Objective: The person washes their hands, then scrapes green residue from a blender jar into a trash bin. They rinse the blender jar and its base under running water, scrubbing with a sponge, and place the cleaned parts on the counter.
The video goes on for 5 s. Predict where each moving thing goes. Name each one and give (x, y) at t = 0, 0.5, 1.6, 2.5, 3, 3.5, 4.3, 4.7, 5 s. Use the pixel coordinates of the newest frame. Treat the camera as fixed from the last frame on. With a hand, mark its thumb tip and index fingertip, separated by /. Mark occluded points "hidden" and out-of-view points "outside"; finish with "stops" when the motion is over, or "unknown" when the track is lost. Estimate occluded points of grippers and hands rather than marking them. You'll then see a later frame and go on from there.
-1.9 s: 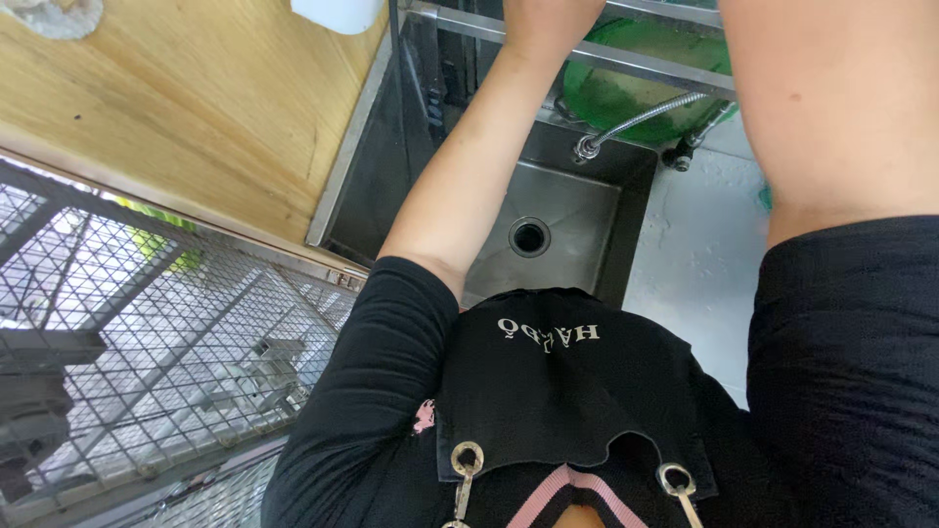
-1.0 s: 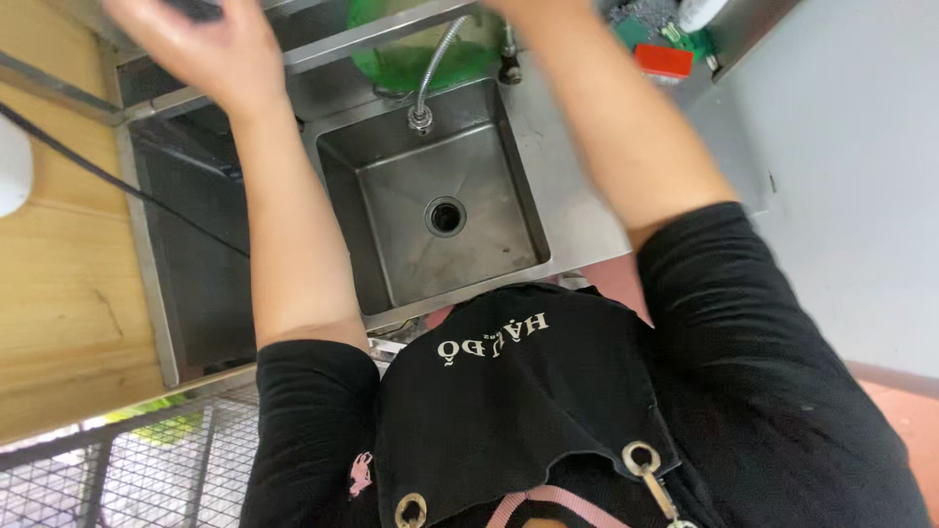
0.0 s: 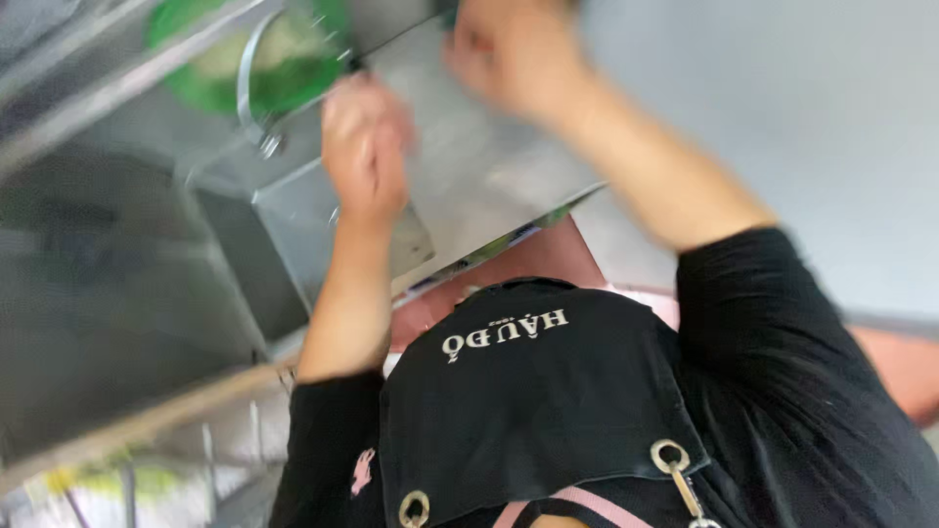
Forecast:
left hand: (400, 126)/(402, 136) (597, 338)/(613, 315) outside outside outside outside outside outside outside

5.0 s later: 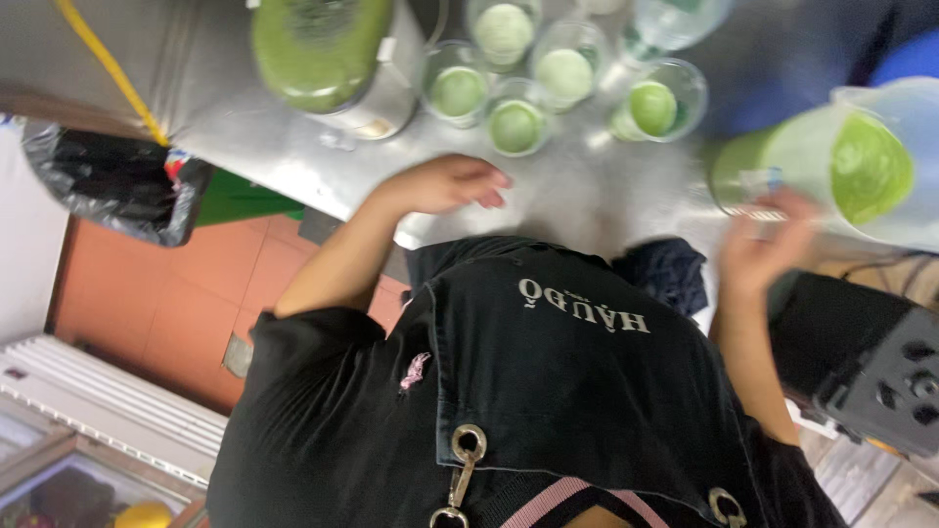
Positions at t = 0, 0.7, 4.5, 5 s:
clear plastic cup of green juice: (516, 120) (521, 134) (606, 206) (606, 206)
clear juicer lid coated in green pulp: (320, 47) (320, 47) (336, 54) (349, 63)
white juicer bowl with metal filter: (379, 81) (379, 81) hidden (348, 142)
left hand: (490, 176)/(498, 180) (353, 123)/(326, 87) outside (283, 12)/outside
right hand: (764, 204)/(780, 194) (532, 144)/(567, 120) (386, 17)/outside (385, 45)/(417, 12)

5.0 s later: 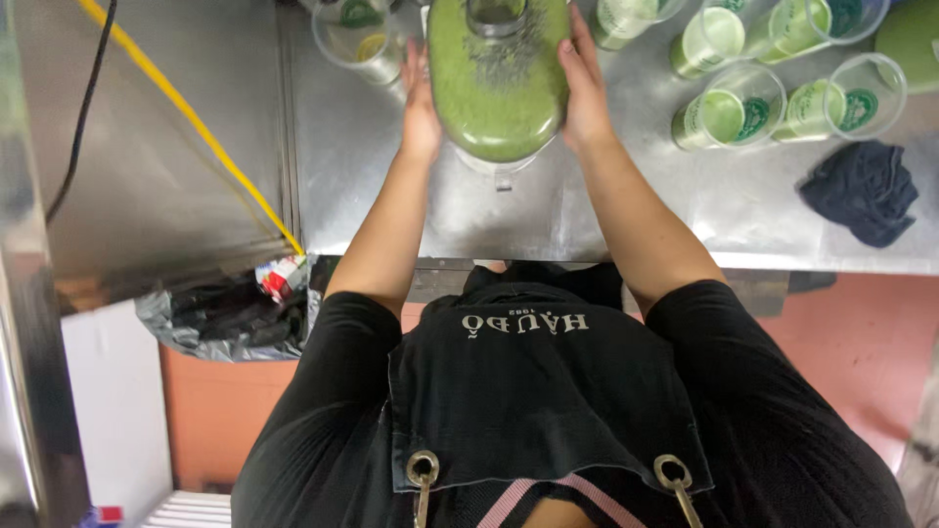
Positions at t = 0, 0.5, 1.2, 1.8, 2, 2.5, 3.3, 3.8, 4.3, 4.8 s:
clear juicer lid coated in green pulp: (499, 70) (466, 132) (197, 303) (256, 240) (249, 236) (241, 228) (283, 250) (258, 226) (264, 252) (250, 235)
white juicer bowl with metal filter: (499, 155) (498, 199) (185, 336) (197, 268) (248, 282) (248, 273) (189, 297) (198, 293) stops
left hand: (420, 46)/(421, 10) (359, 143)/(422, 119) (151, 349)/(180, 308) (212, 274)/(192, 262) (276, 288)/(258, 261) (268, 277)/(252, 257) (184, 313)/(194, 302) (211, 301)/(207, 297) (219, 299)/(214, 294) (214, 297)/(206, 292)

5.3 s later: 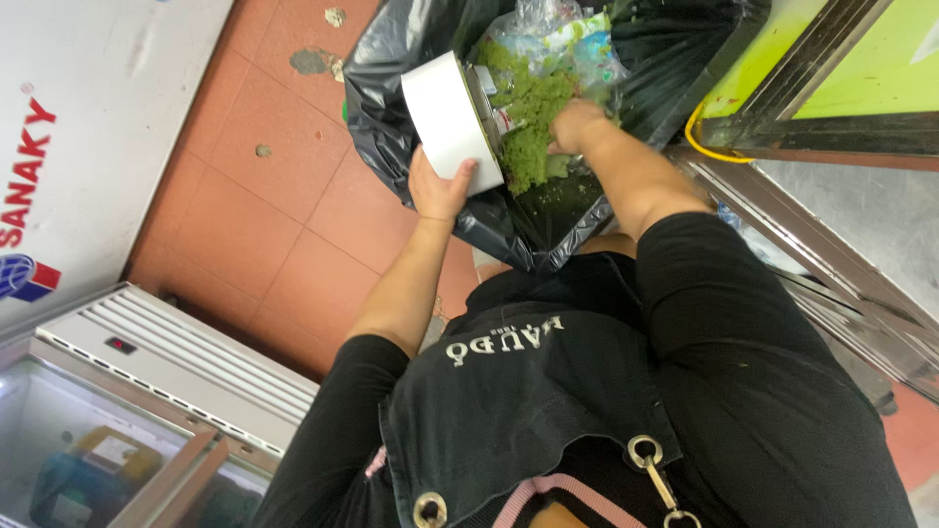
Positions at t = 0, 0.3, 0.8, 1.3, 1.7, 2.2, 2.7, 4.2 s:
clear juicer lid coated in green pulp: (580, 125) (581, 110) (603, 60) (726, 135) (695, 136) (545, 90) (455, 61) outside
white juicer bowl with metal filter: (452, 125) (453, 124) (462, 127) (498, 96) (538, 135) (458, 81) (496, 137) outside
left hand: (481, 153)/(450, 132) (483, 153)/(451, 133) (476, 141)/(455, 122) (487, 87)/(487, 85) (543, 113)/(534, 109) (402, 78)/(452, 42) (370, 94)/(429, 48) (772, 526)/outside
right hand: (525, 138)/(544, 118) (531, 126)/(544, 112) (669, 1)/outside (810, 108)/(764, 66) (751, 123)/(713, 108) (548, 52)/(543, 19) (839, 269)/(829, 260) outside

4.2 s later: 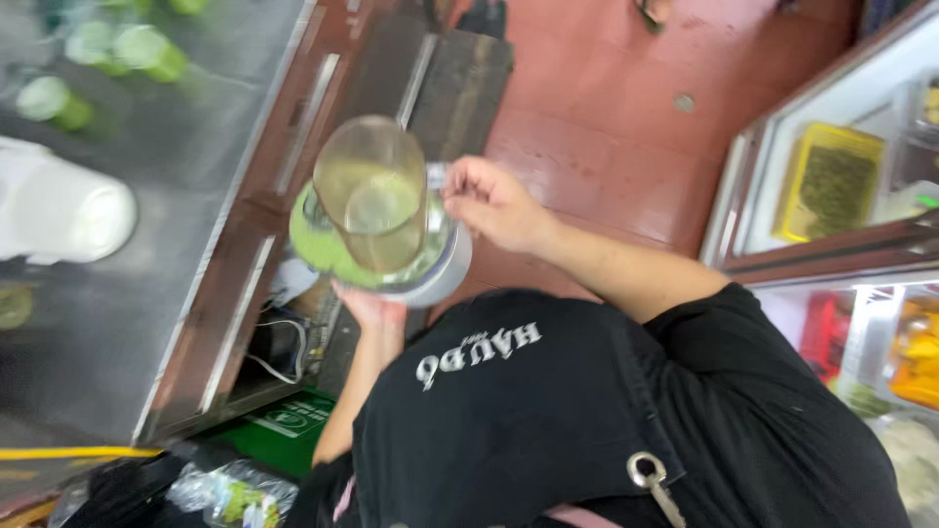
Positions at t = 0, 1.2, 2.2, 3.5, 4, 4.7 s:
clear juicer lid coated in green pulp: (345, 242) outside outside outside hidden hidden
white juicer bowl with metal filter: (425, 271) outside outside outside outside hidden
translucent brownish juicer jug: (373, 195) outside outside outside hidden hidden
left hand: (330, 259)/(355, 226) outside outside outside outside (646, 45)/(632, 80)
right hand: (448, 205)/(449, 196) outside outside outside outside outside

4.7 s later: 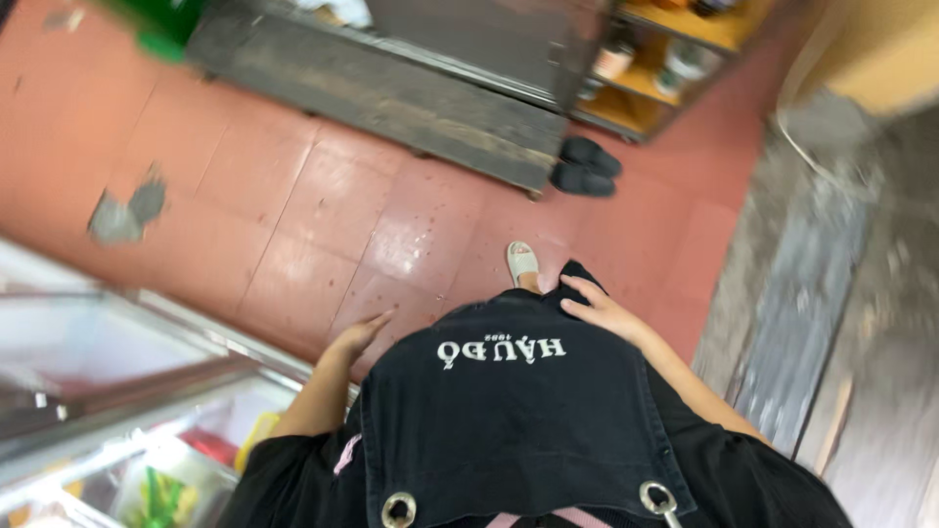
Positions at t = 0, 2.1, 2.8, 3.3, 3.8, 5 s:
white juicer motor base with cord: hidden outside outside outside outside (498, 426)
right hand: (569, 304)/(570, 279) outside outside outside outside outside/(487, 511)

